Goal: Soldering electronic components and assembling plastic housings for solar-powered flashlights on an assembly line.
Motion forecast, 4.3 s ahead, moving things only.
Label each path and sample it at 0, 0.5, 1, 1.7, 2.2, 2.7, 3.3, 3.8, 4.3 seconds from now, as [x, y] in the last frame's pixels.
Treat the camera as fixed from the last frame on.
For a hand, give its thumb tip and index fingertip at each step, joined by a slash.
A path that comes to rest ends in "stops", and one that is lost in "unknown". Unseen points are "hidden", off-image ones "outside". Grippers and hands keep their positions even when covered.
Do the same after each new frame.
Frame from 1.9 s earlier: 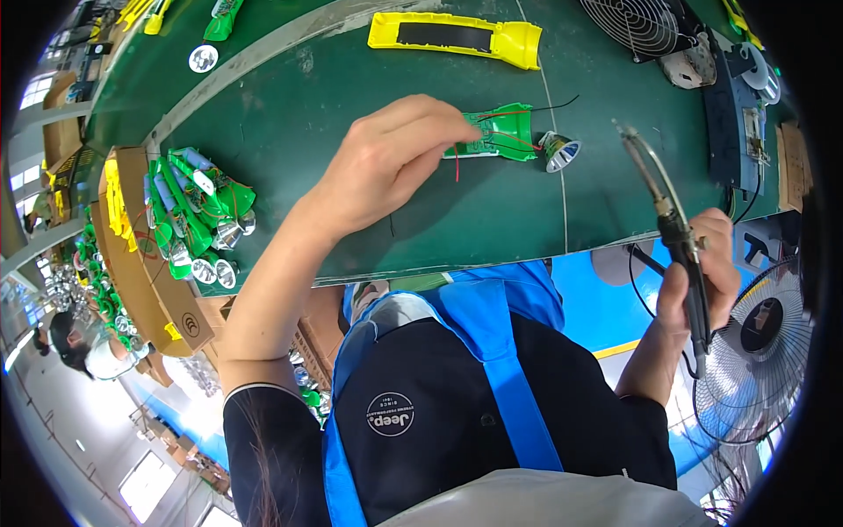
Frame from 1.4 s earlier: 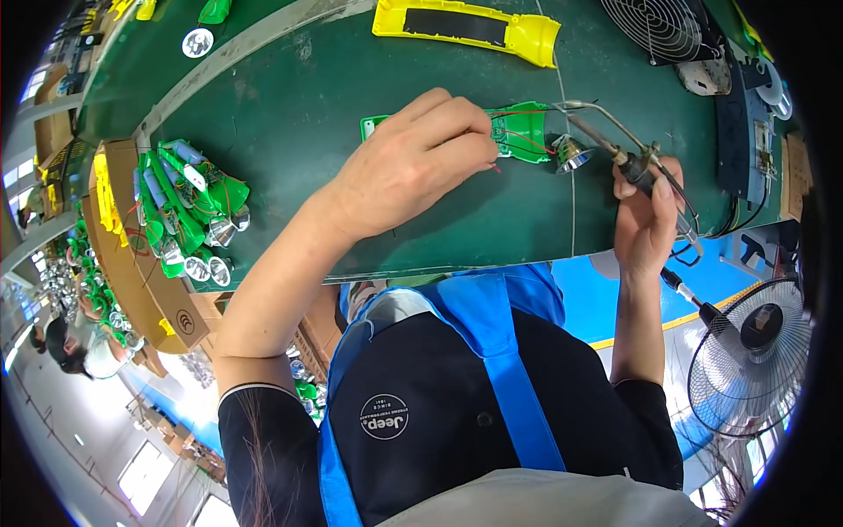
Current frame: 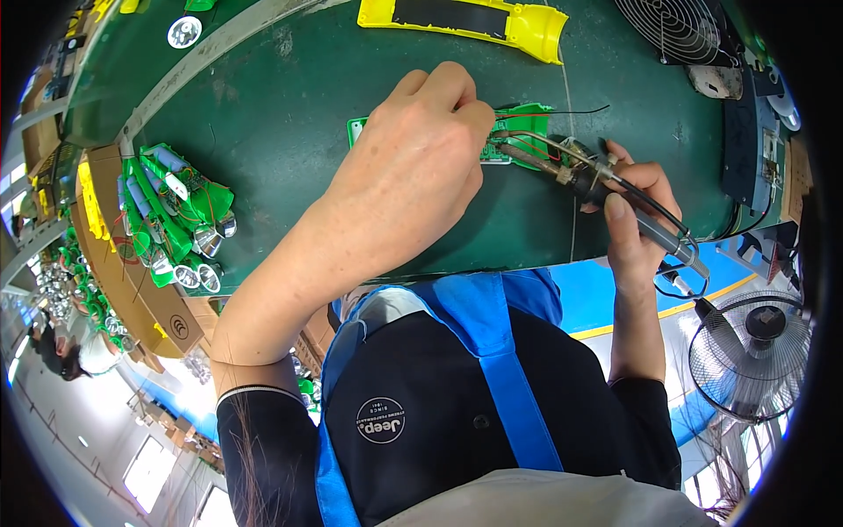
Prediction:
soldering iron with solder feed tube: [595, 187] [599, 185] [599, 189] [644, 162] [669, 105] [622, 41] [639, 134] [605, 136] [598, 131]
green flashlight housing with battery, circuit board and reflector: [490, 137] [490, 137] [490, 137] [490, 137] [476, 153] [437, 174] stops
yellow housing half with solar panel: [460, 18] [460, 18] [460, 18] [460, 18] [460, 18] [462, 17] [534, 104] stops
left hand: [453, 148]/[459, 141] [456, 148]/[460, 140] [457, 148]/[462, 141] [453, 143]/[457, 132] [437, 165]/[440, 157] [537, 121]/[526, 109] [445, 76]/[447, 71] [471, 77]/[465, 76] [475, 64]/[468, 74]
right hand: [610, 198]/[615, 180] [618, 196]/[617, 178] [619, 201]/[619, 181] [659, 191]/[662, 153] [684, 134]/[683, 95] [586, 34]/outside [643, 146]/[651, 130] [616, 126]/[609, 122] [606, 122]/[605, 118]

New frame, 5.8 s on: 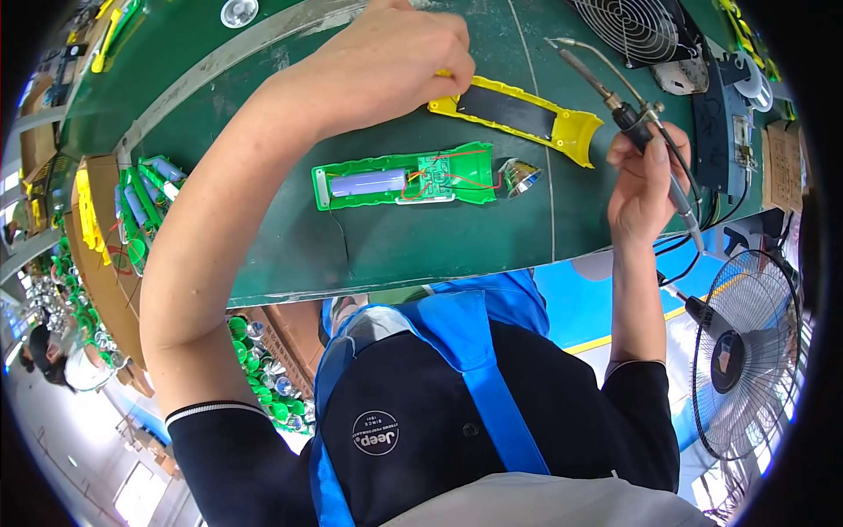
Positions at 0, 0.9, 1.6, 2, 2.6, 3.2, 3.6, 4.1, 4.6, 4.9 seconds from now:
soldering iron with solder feed tube: [634, 129] [597, 109] [592, 147] [608, 156] [572, 137] [607, 118] [593, 122] [616, 125] [605, 152] [578, 176]
yellow housing half with solar panel: [514, 115] [492, 139] [474, 135] stops
left hand: [448, 99]/[446, 97] [478, 146]/[484, 140] [476, 144]/[474, 144] [478, 141]/[474, 142] [481, 140]/[472, 140] [354, 245]/[367, 230] [404, 195]/[406, 187] [362, 247]/[379, 235] [437, 196]/[438, 194] [438, 193]/[439, 190]
right hand: [657, 143]/[645, 123] [624, 123]/[607, 103] [600, 137]/[597, 133] [616, 147]/[610, 147] [578, 155]/[584, 132] [620, 138]/[615, 114] [614, 141]/[606, 116] [637, 145]/[626, 118] [629, 155]/[609, 139] [594, 155]/[586, 160]

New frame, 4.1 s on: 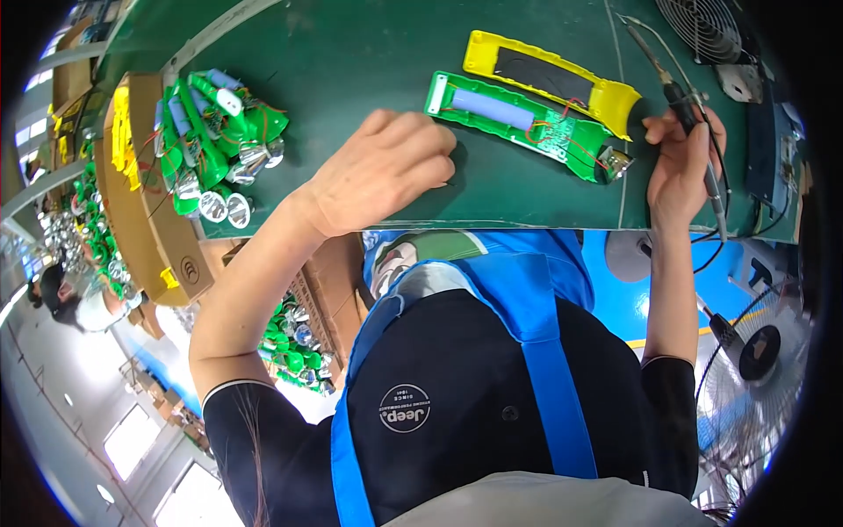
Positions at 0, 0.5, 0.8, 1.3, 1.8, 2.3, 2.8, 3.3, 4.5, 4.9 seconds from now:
soldering iron with solder feed tube: [682, 108] [672, 130] [647, 146] [641, 153] [661, 157] [691, 136] [691, 150] [704, 145] [667, 95] [668, 108]
green flashlight housing with battery, circuit board and reflector: [529, 126] [529, 126] [529, 126] [529, 126] [529, 126] [524, 131] outside hidden hidden hidden
yellow housing half with solar panel: [549, 80] [549, 80] [549, 80] [549, 80] [549, 80] [560, 82] outside hidden hidden hidden
yellow housing half with solar panel: hidden hidden hidden hidden hidden hidden hidden hidden [151, 179] [74, 135]
yellow housing half with solar panel: hidden hidden hidden hidden hidden hidden hidden hidden [142, 169] [70, 129]
yellow housing half with solar panel: hidden hidden hidden hidden hidden hidden hidden hidden [136, 159] [65, 125]
left hand: [426, 183]/[447, 172] [517, 136]/[518, 134] [518, 133]/[519, 130] [518, 135]/[517, 131] [525, 133]/[519, 133] [514, 71]/[523, 40] outside [116, 99]/[99, 86] [150, 171]/[122, 156] [86, 147]/[51, 147]
right hand: [700, 131]/[691, 104] [694, 136]/[676, 119] [666, 128]/[655, 134] [655, 135]/[647, 139] [681, 146]/[665, 148] [717, 161]/[702, 126] [710, 160]/[697, 142] [721, 161]/[708, 133] [688, 106]/[673, 88] [690, 128]/[676, 99]

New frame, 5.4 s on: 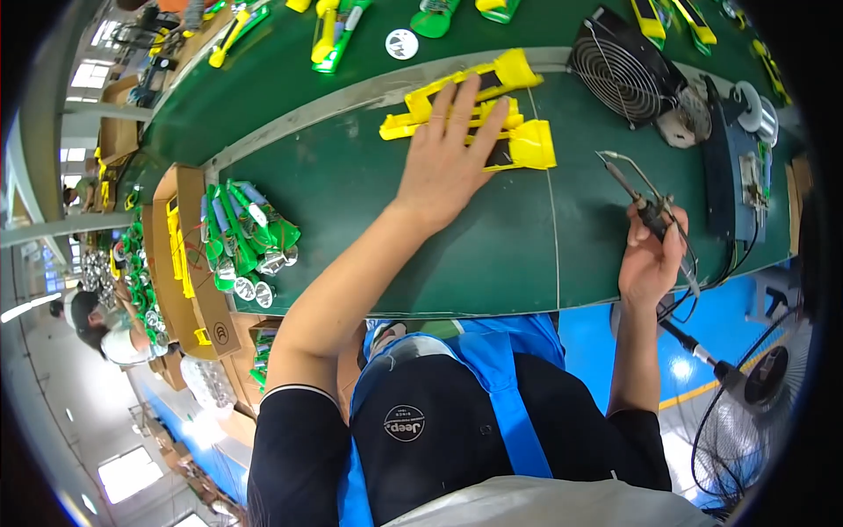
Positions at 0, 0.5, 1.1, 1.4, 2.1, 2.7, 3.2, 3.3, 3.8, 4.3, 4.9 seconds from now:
soldering iron with solder feed tube: [656, 220] [590, 196] [518, 150] [591, 140] [616, 247] [571, 258] [571, 258] [574, 258] [577, 257] [635, 244] [641, 180]
yellow housing half with solar panel: [498, 149] [511, 210] [461, 182] [460, 172] stops
green flashlight housing with battery, circuit board and reflector: [435, 13] [435, 13] [330, 138] [465, 227] [483, 226] [483, 226] [483, 226] [483, 226] [483, 226] [464, 246] [447, 247]
left hand: [488, 164]/[506, 107] [449, 30]/outside [337, 131]/[327, 81] [436, 257]/[430, 208] [471, 257]/[478, 249] [462, 235]/[467, 228] [461, 237]/[466, 230] [465, 239]/[466, 229] [463, 237]/[468, 229] [445, 244]/[443, 236] [525, 202]/[521, 189]
right hand: [680, 228]/[666, 205] [597, 218]/[604, 187] [516, 156]/[517, 138] [606, 161]/[609, 132] [636, 247]/[622, 243] [586, 255]/[588, 249] [581, 257]/[586, 250] [587, 257]/[592, 250] [593, 251]/[595, 246] [651, 258]/[649, 235] [650, 214]/[662, 175]

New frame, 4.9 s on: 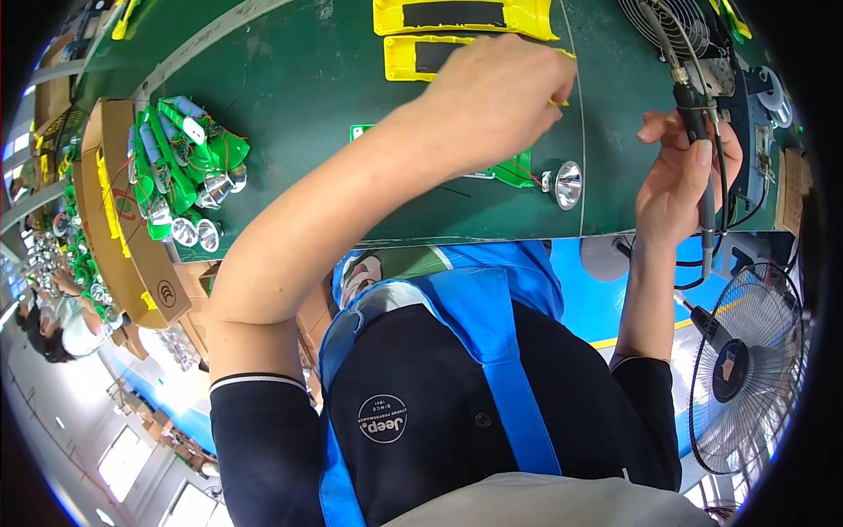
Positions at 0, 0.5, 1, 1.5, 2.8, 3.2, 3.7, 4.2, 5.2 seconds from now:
soldering iron with solder feed tube: [690, 112] [563, 82] [603, 127] [584, 124] [616, 125] [631, 76] [650, 121] [628, 137] [647, 137]
yellow housing half with solar panel: [448, 58] [486, 77] [525, 112] stops
left hand: [548, 108]/[543, 92] [445, 89]/[444, 85] [465, 93]/[462, 92] [460, 94]/[459, 90] [456, 99]/[460, 91] [503, 155]/[511, 145] [513, 120]/[518, 116] [514, 116]/[510, 117] [515, 114]/[508, 117]
right hand: [702, 150]/[708, 114] [554, 96]/[563, 69] [620, 116]/[610, 118] [594, 110]/[595, 113] [639, 134]/[626, 121] [655, 93]/[644, 69] [673, 128]/[654, 113] [638, 125]/[633, 128] [672, 141]/[652, 131]

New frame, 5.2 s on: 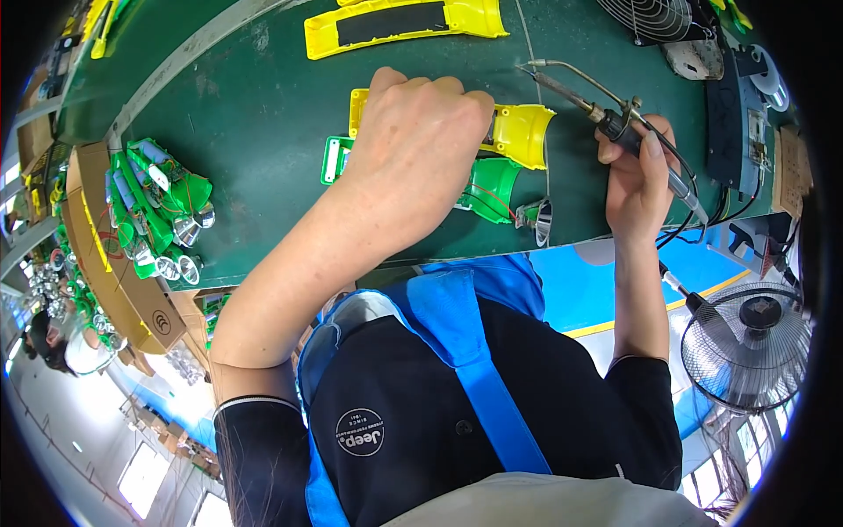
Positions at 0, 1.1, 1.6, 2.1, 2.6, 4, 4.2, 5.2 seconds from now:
soldering iron with solder feed tube: [622, 133] [611, 144] [591, 171] [578, 178] [604, 168] [574, 54] [563, 73] [548, 40]
yellow housing half with solar panel: [487, 128] [487, 128] [487, 128] [487, 128] [487, 128] outside outside hidden
yellow housing half with solar panel: [402, 22] [402, 22] [402, 22] [402, 22] [402, 22] [448, 45] [452, 63] [444, 48]
green flashlight housing with battery, circuit board and reflector: [468, 184] [468, 184] [468, 184] [468, 184] [468, 184] outside outside hidden
left hand: [467, 123]/[459, 126] [431, 190]/[443, 189] [424, 194]/[435, 192] [428, 191]/[435, 190] [427, 192]/[435, 192] outside outside [146, 154]/[160, 122]
right hand: [650, 136]/[628, 125] [631, 141]/[611, 133] [609, 157]/[599, 157] [590, 164]/[587, 157] [625, 154]/[612, 150] [558, 65]/[573, 31] [544, 87]/[559, 52] [525, 37]/[531, 2]

